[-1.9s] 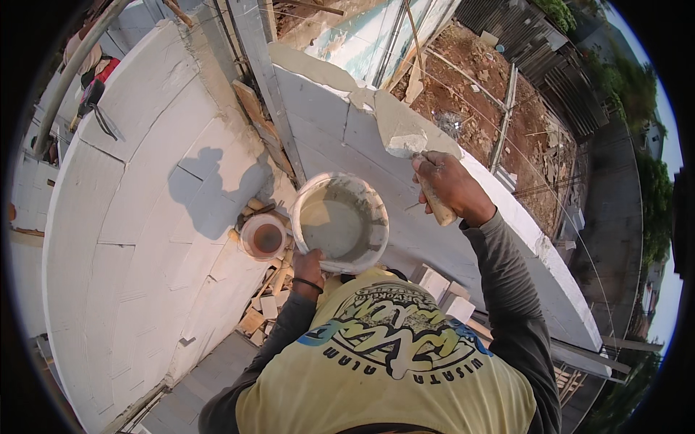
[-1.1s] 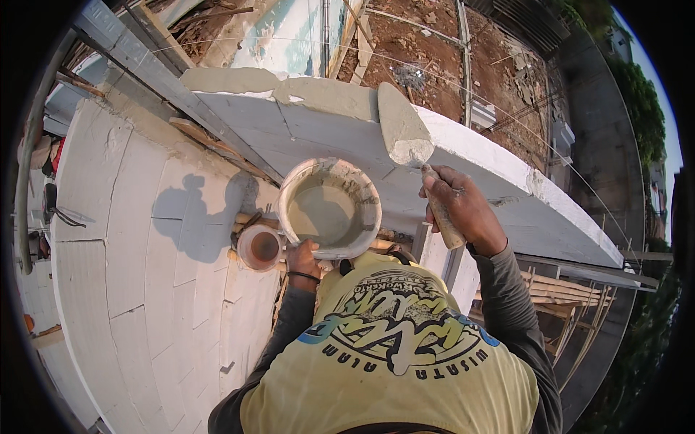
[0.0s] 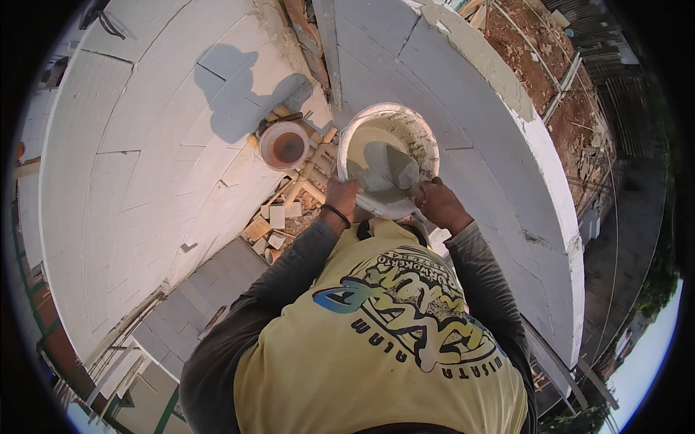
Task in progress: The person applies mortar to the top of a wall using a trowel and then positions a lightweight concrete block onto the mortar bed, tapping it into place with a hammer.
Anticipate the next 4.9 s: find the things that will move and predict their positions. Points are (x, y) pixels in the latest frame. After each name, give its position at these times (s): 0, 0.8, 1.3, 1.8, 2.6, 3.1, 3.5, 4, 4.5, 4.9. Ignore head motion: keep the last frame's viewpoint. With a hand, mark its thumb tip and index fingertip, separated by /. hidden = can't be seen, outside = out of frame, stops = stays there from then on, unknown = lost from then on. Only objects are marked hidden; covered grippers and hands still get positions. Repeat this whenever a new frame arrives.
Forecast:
white bucket of mortar: (388, 159) (339, 170) stops
wooden-handled trowel: (413, 182) (357, 170) (356, 173) (357, 171) (351, 175) stops
left hand: (356, 181)/(358, 172) (325, 194)/(326, 192) (322, 189)/(306, 190) (320, 189)/(316, 190) (320, 203)/(307, 209) (354, 176)/(350, 171) (392, 168)/(388, 163) (433, 193)/(431, 189) (365, 151)/(361, 144) (385, 172)/(381, 167)
right hand: (416, 202)/(419, 190) (432, 233)/(435, 231) (438, 232)/(439, 230) (450, 237)/(450, 237) (448, 244)/(449, 246) (440, 259)/(432, 263) (397, 260)/(396, 261) (432, 279)/(431, 284) (451, 279)/(457, 289) (448, 279)/(454, 283)

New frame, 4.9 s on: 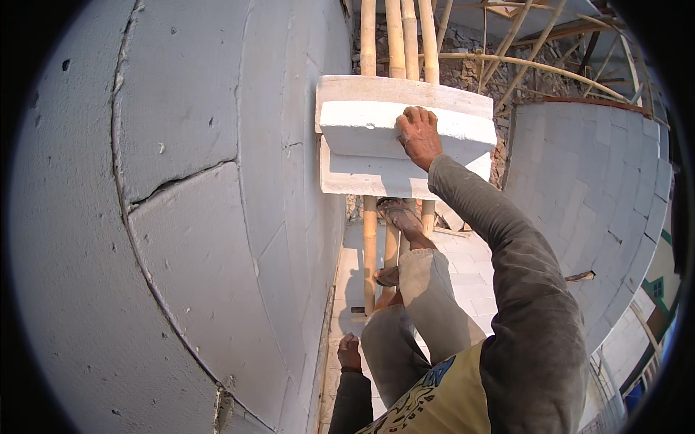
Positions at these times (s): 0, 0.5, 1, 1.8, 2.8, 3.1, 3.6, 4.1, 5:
white lightweight concrete block: (404, 130) (409, 163) (509, 270) (485, 369) outside outside hidden hidden outside
left hand: (355, 337)/(353, 334) (356, 356)/(351, 351) (427, 298)/(415, 237) outside/(350, 403) outside outside unknown
right hand: (404, 136)/(401, 121) (422, 180)/(413, 127) (513, 349)/(578, 269) (533, 340)/(511, 281) unknown

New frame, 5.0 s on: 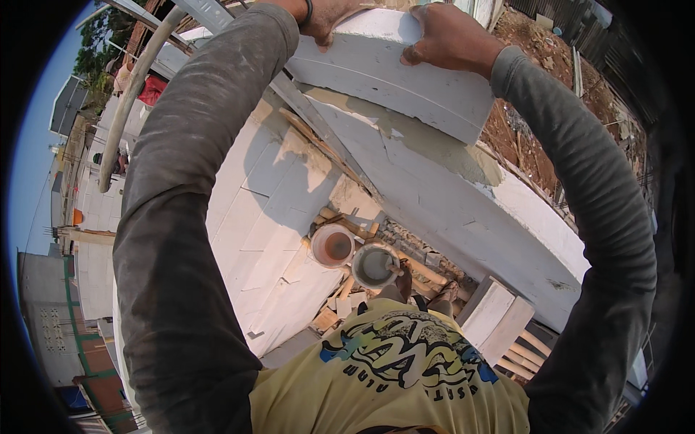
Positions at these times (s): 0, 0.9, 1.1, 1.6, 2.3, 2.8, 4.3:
white lightweight concrete block: (391, 74) (374, 86) (373, 87) (369, 88) (374, 90) (354, 79) (376, 84)
left hand: (327, 44)/(385, 18) (309, 53)/(356, 26) (311, 55)/(359, 29) (310, 54)/(356, 32) (307, 54)/(345, 30) (389, 111)/(352, 95) (425, 134)/(378, 124)
right hand: (411, 53)/(428, 36) (383, 69)/(405, 46) (380, 72)/(402, 50) (374, 75)/(398, 52) (375, 73)/(397, 45) (382, 65)/(395, 22) (372, 68)/(401, 35)

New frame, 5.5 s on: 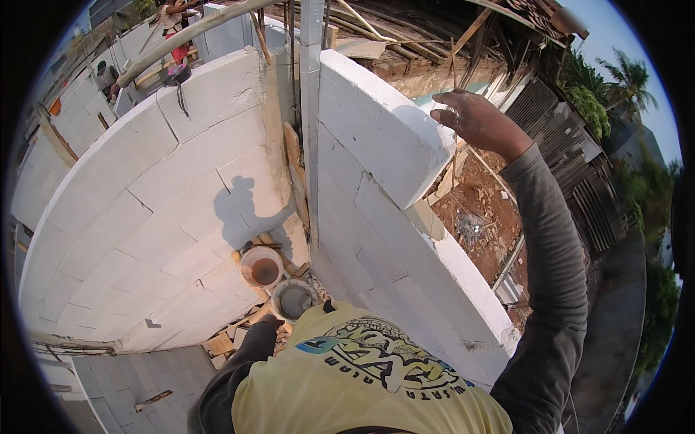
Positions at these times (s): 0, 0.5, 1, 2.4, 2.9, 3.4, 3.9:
white lightweight concrete block: (382, 125) (366, 124) (373, 125) (362, 133) (370, 132) (389, 139) (379, 135)
left hand: (289, 312)/(290, 311) (326, 166)/(317, 158) (366, 79)/(328, 95) (346, 75)/(332, 76) (349, 78)/(334, 75) (367, 78)/(348, 74) (356, 83)/(336, 76)
right hand: (435, 112)/(439, 97) (425, 131)/(419, 121) (431, 136)/(421, 124) (399, 367)/(394, 365) (401, 348)/(397, 349) (408, 202)/(440, 176) (406, 234)/(424, 211)

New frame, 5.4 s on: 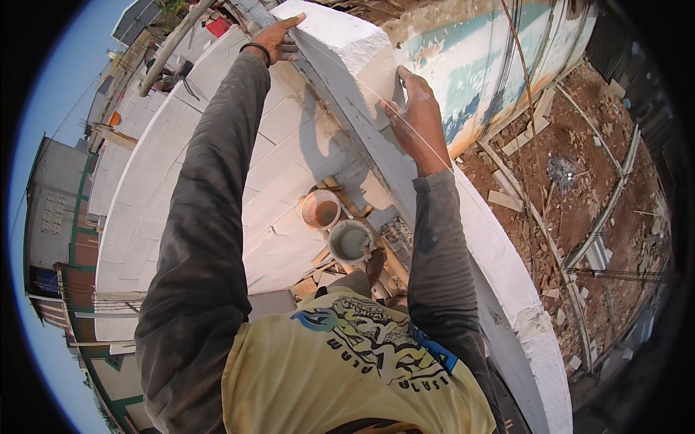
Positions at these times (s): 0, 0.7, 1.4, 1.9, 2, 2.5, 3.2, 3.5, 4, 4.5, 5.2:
white lightweight concrete block: (342, 60) (356, 51) (328, 52) (340, 46) (340, 46) (345, 44) (341, 45) (342, 46) (341, 45) (338, 47) (356, 46)
left hand: (307, 18)/(290, 28) (325, 16)/(313, 20) (278, 14)/(281, 26) (301, 10)/(299, 15) (300, 12)/(300, 15) (304, 12)/(302, 15) (304, 11)/(302, 14) (303, 11)/(301, 14) (317, 8)/(322, 16) (317, 10)/(320, 13) (317, 6)/(329, 17)
right hand: (382, 104)/(402, 68) (369, 104)/(422, 64) (362, 103)/(413, 56) (358, 98)/(412, 55) (361, 97)/(411, 57) (372, 99)/(413, 60) (366, 100)/(411, 57) (369, 100)/(414, 57) (372, 101)/(416, 59) (370, 95)/(410, 52) outside

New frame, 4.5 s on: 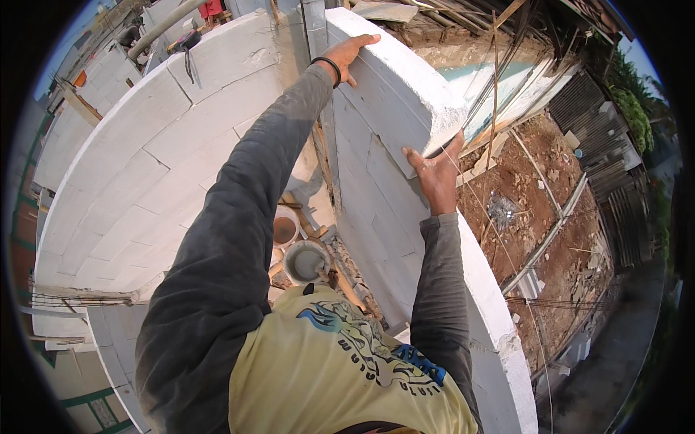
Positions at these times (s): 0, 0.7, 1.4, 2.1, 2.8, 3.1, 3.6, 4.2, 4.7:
left hand: (381, 39)/(368, 37) (378, 33)/(371, 44) (381, 36)/(359, 50) (378, 40)/(348, 65) (374, 38)/(353, 58) (328, 75)/(335, 77) (310, 207)/(307, 210) (265, 157)/(266, 157) (279, 238)/(275, 241)
right hand: (412, 147)/(461, 121) outside/(395, 2) (399, 5)/(408, 21) outside outside (525, 146)/(540, 195) (319, 374)/(315, 375) (419, 314)/(422, 308) (370, 318)/(374, 324)

